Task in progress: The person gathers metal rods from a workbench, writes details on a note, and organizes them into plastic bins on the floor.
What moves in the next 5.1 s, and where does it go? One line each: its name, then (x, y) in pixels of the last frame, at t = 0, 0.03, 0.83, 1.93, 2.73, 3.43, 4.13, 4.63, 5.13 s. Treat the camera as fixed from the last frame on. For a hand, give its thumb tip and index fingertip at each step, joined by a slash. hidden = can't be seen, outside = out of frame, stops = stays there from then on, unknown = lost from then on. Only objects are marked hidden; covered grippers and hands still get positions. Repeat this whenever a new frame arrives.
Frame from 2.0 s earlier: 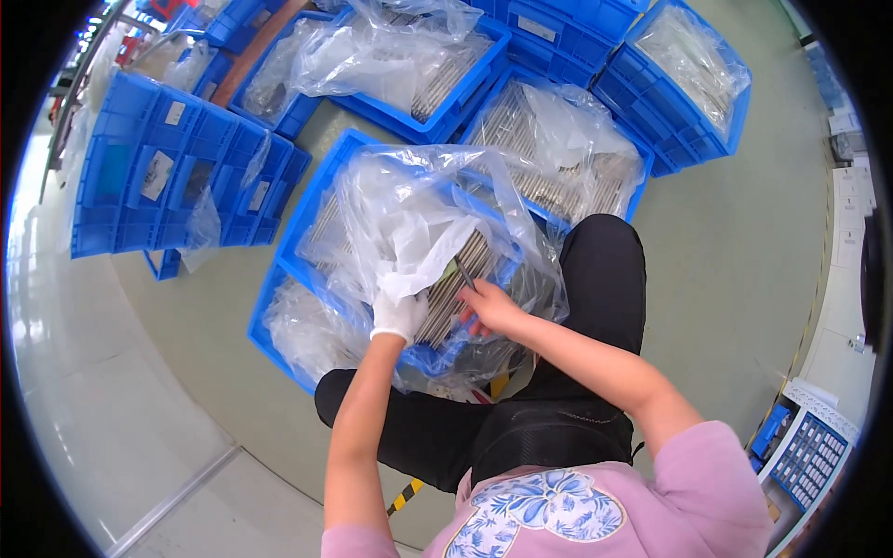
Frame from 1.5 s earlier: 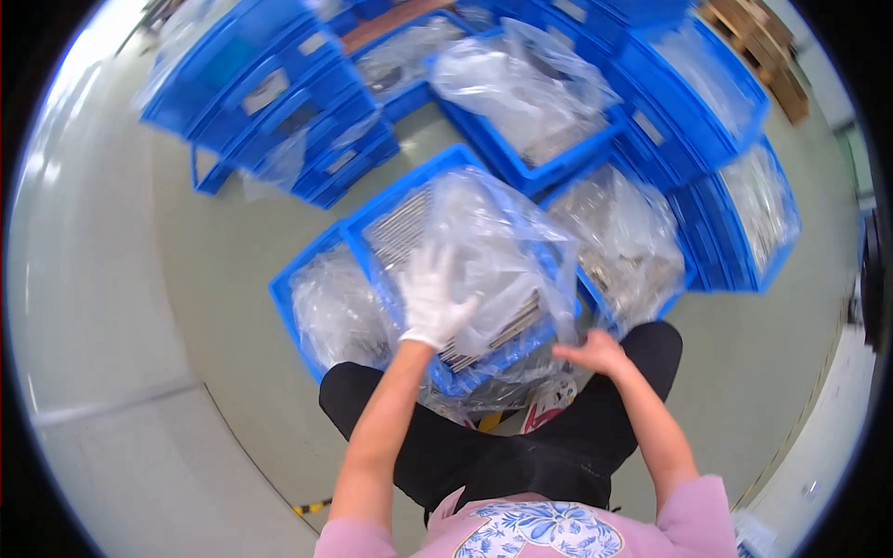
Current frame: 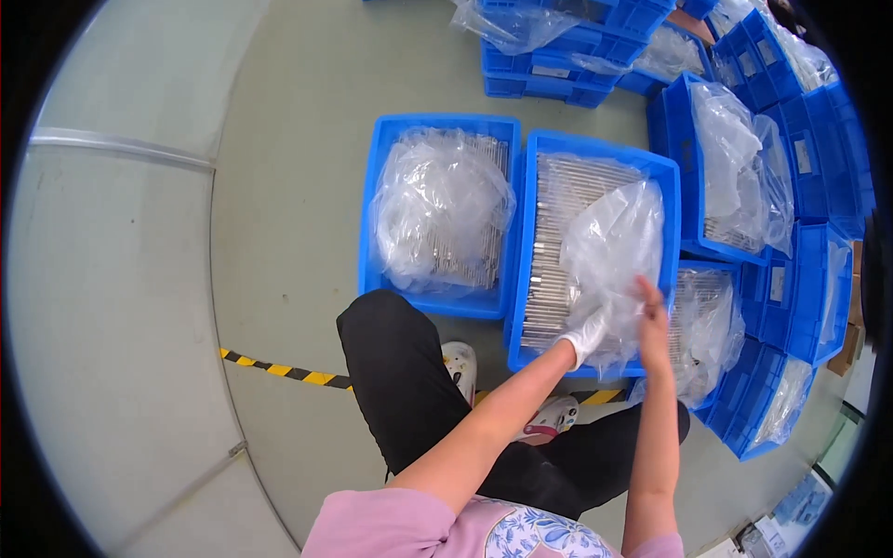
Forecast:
black pen: hidden hidden (546, 300) (513, 283) (606, 249) (573, 248) (525, 330) (536, 333) (491, 352)
clear plastic liner bag: (611, 258) (601, 257) (611, 261) (609, 257) (647, 258) (624, 259) (614, 263) stops
left hand: (621, 315)/(610, 293) (609, 306)/(603, 290) (445, 262)/(441, 225) (464, 258)/(450, 240) (544, 313)/(546, 260) (524, 331)/(519, 286) (526, 368)/(529, 347) (526, 361)/(526, 350) (452, 148)/(457, 137)
right hand: (650, 317)/(661, 275) (628, 321)/(632, 276) (571, 294)/(586, 271) (541, 277)/(561, 255) (600, 278)/(620, 245) (578, 273)/(590, 241) (541, 347)/(534, 344) (528, 340)/(526, 347) (437, 326)/(441, 343)

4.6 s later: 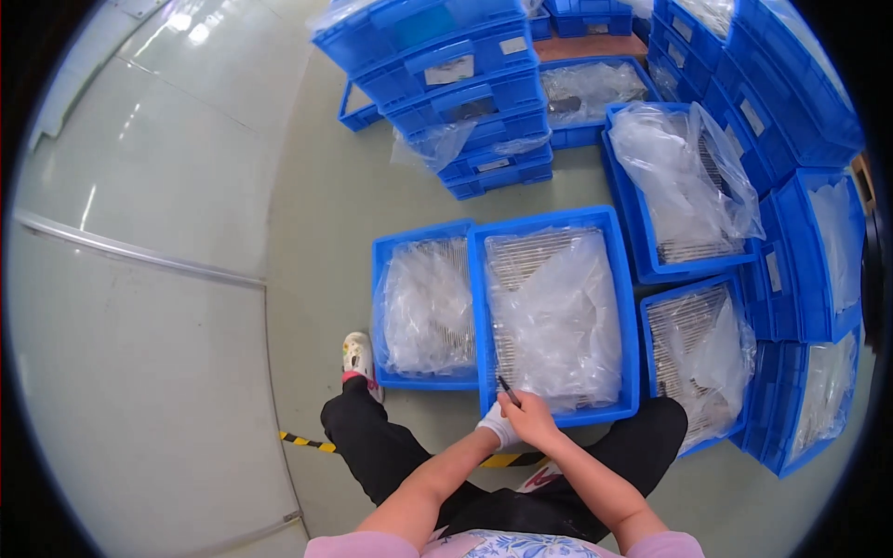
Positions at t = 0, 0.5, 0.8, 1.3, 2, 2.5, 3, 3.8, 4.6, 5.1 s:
black pen: (509, 392) (486, 415) (476, 425) (461, 438) (404, 495) (449, 457) (535, 457) (513, 436) hidden hidden
blue bin of plastic-covered metal rods: (430, 307) (430, 307) (446, 310) (424, 339) (366, 400) (402, 350) (530, 339) (539, 325) (528, 333) (528, 333)
left hand: (531, 421)/(532, 411) (431, 252)/(434, 242) (432, 244)/(437, 240) (388, 280)/(397, 278) (327, 334)/(340, 326) (337, 246)/(358, 232) (501, 231)/(519, 231) (467, 208)/(481, 190) (386, 317)/(412, 314) (272, 431)/(281, 419)
right hand: (500, 398)/(504, 406) (443, 398)/(454, 413) (446, 387)/(448, 398) (439, 429)/(453, 436) (394, 490)/(407, 493) (430, 466)/(447, 464) (510, 450)/(523, 457) (510, 445)/(520, 453) unknown

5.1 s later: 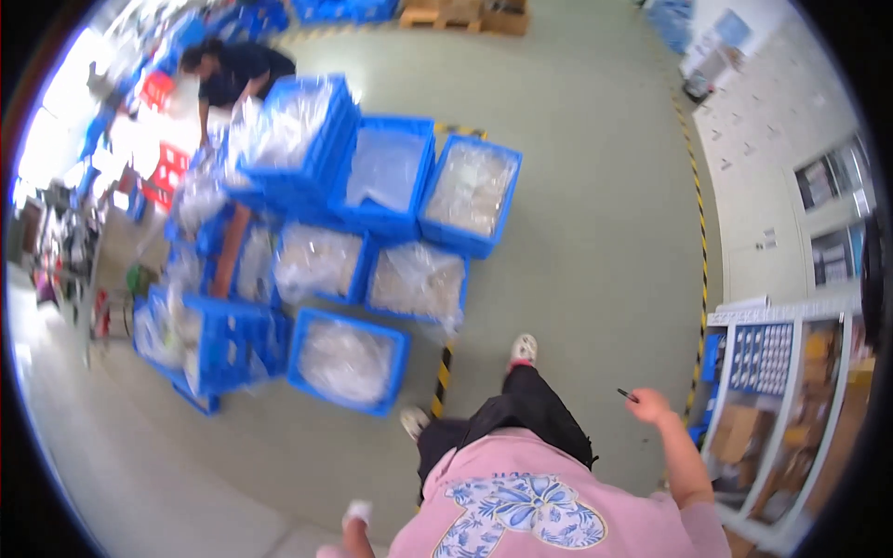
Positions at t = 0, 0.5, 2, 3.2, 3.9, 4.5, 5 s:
black pen: (628, 396) (608, 279) (470, 227) stops
left hand: (379, 511)/(375, 507) (450, 409)/(446, 404) (454, 286)/(450, 288) (446, 305)/(444, 308) (440, 300)/(440, 302) stops
right hand: (631, 404)/(633, 403) (614, 282)/(613, 282) (474, 238)/(477, 226) stops

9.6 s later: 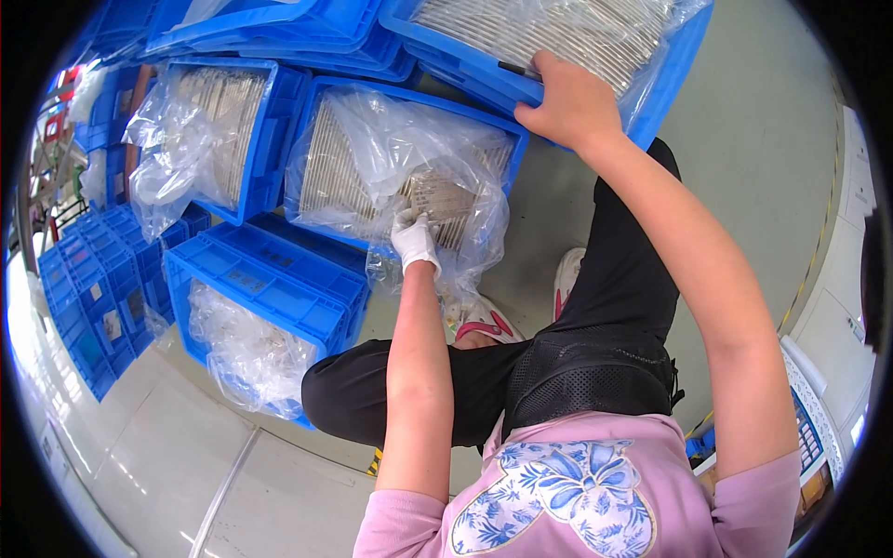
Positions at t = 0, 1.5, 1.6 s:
left hand: (423, 212)/(418, 209) (325, 278)/(337, 290) (307, 290)/(320, 304)

